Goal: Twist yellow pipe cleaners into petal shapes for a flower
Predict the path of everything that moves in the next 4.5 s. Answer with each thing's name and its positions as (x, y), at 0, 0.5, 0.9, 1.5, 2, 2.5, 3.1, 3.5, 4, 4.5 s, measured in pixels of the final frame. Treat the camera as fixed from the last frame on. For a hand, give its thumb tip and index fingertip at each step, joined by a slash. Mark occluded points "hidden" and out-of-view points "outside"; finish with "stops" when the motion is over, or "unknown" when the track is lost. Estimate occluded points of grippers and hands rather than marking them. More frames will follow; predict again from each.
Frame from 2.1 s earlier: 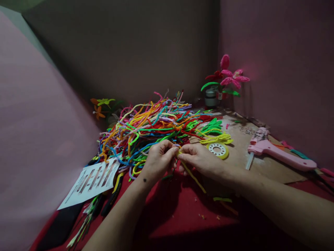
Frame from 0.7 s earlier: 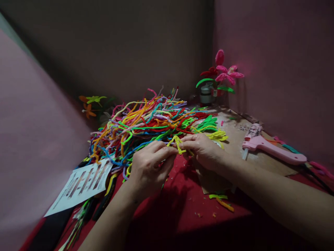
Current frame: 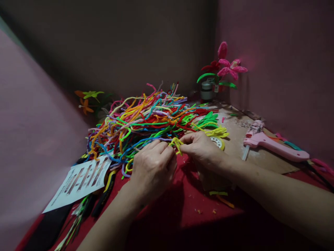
yellow pipe cleaner petal: (176, 144) (177, 145) (177, 146) (179, 139) (177, 139) (178, 139) (178, 141) (180, 143) (182, 139) (181, 142)
left hand: (176, 155)/(172, 162) (177, 156)/(175, 162) (178, 158)/(178, 163) (174, 150)/(175, 152) (171, 148)/(171, 139) (178, 150)/(178, 151) (180, 159)/(185, 160) (179, 165)/(183, 161) (182, 149)/(182, 152) (181, 147)/(180, 152)
right hand: (180, 149)/(178, 152) (181, 151)/(179, 155) (180, 152)/(179, 156) (184, 146)/(186, 148) (177, 142)/(182, 148) (178, 142)/(181, 142) (177, 144)/(182, 145) (179, 143)/(185, 145) (179, 139)/(183, 144) (182, 134)/(184, 141)

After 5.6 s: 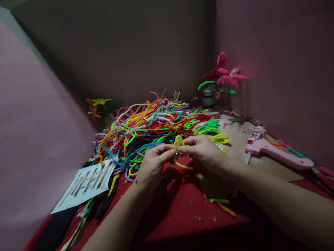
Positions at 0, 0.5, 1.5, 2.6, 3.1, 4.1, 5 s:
yellow pipe cleaner petal: (178, 144) (172, 142) (173, 146) (174, 146) (179, 148) stops
left hand: (177, 151)/(178, 150) (173, 150)/(174, 152) (178, 157)/(175, 156) (177, 154)/(178, 158) (179, 155)/(179, 159) (178, 158)/(174, 161) (182, 158)/(180, 162)
right hand: (177, 149)/(178, 154) (176, 148)/(179, 153) (180, 150)/(179, 151) (179, 152)/(178, 157) (176, 148)/(178, 147) (178, 149)/(184, 151) (178, 151)/(180, 151)

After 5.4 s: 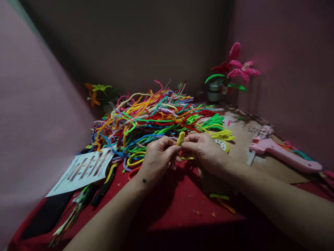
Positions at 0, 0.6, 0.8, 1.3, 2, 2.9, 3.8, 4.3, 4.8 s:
yellow pipe cleaner petal: (181, 139) (184, 142) (185, 142) (181, 137) (176, 139) (177, 144) (172, 131) (169, 128) (176, 126)
left hand: (181, 147)/(180, 149) (180, 152)/(180, 156) (181, 151)/(180, 154) (181, 141)/(176, 146) (181, 143)/(178, 143) (179, 145)/(178, 150) (174, 142)/(170, 149) (165, 136)/(164, 142) (180, 139)/(181, 141)
right hand: (180, 147)/(183, 149) (186, 153)/(188, 153) (186, 152)/(188, 151) (181, 145)/(182, 145) (177, 151)/(183, 154) (178, 154)/(183, 160) (169, 136)/(173, 142) (166, 132)/(173, 139) (172, 130)/(175, 132)

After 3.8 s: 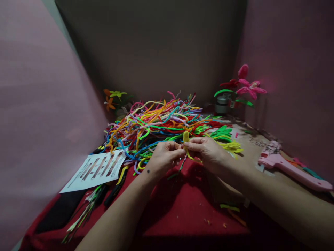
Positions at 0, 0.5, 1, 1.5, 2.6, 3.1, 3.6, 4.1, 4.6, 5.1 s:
yellow pipe cleaner petal: (186, 139) (183, 136) (190, 135) (193, 136) (187, 147) (184, 149) (188, 152) (189, 144) (191, 144) (190, 142)
left hand: (188, 149)/(183, 155) (179, 144)/(178, 149) (194, 147)/(193, 149) (199, 156)/(193, 162) (185, 148)/(186, 152) (188, 149)/(188, 150) (186, 148)/(187, 151) (177, 137)/(178, 142) (186, 150)/(187, 153) (186, 145)/(185, 150)
right hand: (183, 144)/(187, 150) (181, 139)/(186, 147) (186, 138)/(188, 141) (191, 139)/(194, 146) (187, 151)/(190, 157) (183, 156)/(189, 161) (186, 159)/(192, 163) (186, 150)/(193, 155) (187, 147)/(194, 152) (189, 148)/(192, 151)

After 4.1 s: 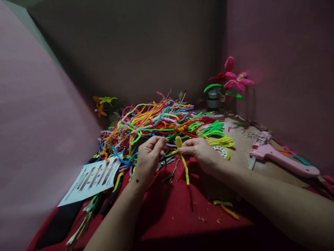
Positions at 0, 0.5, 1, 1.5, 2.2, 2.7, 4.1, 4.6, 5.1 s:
yellow pipe cleaner petal: (180, 145) (182, 144) (181, 142) (180, 144) (181, 142) (181, 142) (185, 141) (183, 141) (182, 144)
left hand: (166, 139)/(169, 144) (176, 151)/(178, 154) (176, 146)/(176, 151) (179, 149)/(177, 152) (179, 149)/(180, 151) (180, 150)/(180, 156) (182, 152)/(182, 157) (181, 152)/(182, 157) (184, 152)/(180, 161)
right hand: (176, 151)/(184, 156) (177, 148)/(185, 152) (179, 148)/(183, 151) (183, 150)/(183, 153) (179, 146)/(181, 149) (179, 146)/(182, 150) (181, 146)/(186, 150) (179, 147)/(184, 151) (181, 142)/(181, 145)

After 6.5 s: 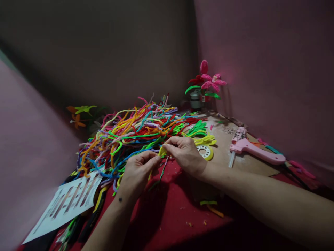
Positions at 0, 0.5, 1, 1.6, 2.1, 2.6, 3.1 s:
yellow pipe cleaner petal: (162, 151) (161, 150) (160, 147) (198, 133) (207, 135) (207, 129) (211, 135)
left hand: (163, 157)/(162, 163) (161, 157)/(159, 165) (158, 152)/(157, 156) (194, 135)/(196, 138) (201, 141)/(198, 144) (201, 138)/(193, 141) (194, 122)/(193, 123)
right hand: (165, 145)/(163, 151) (163, 147)/(162, 148) (165, 144)/(166, 147) (161, 199)/(164, 197) (163, 197)/(161, 197) stops

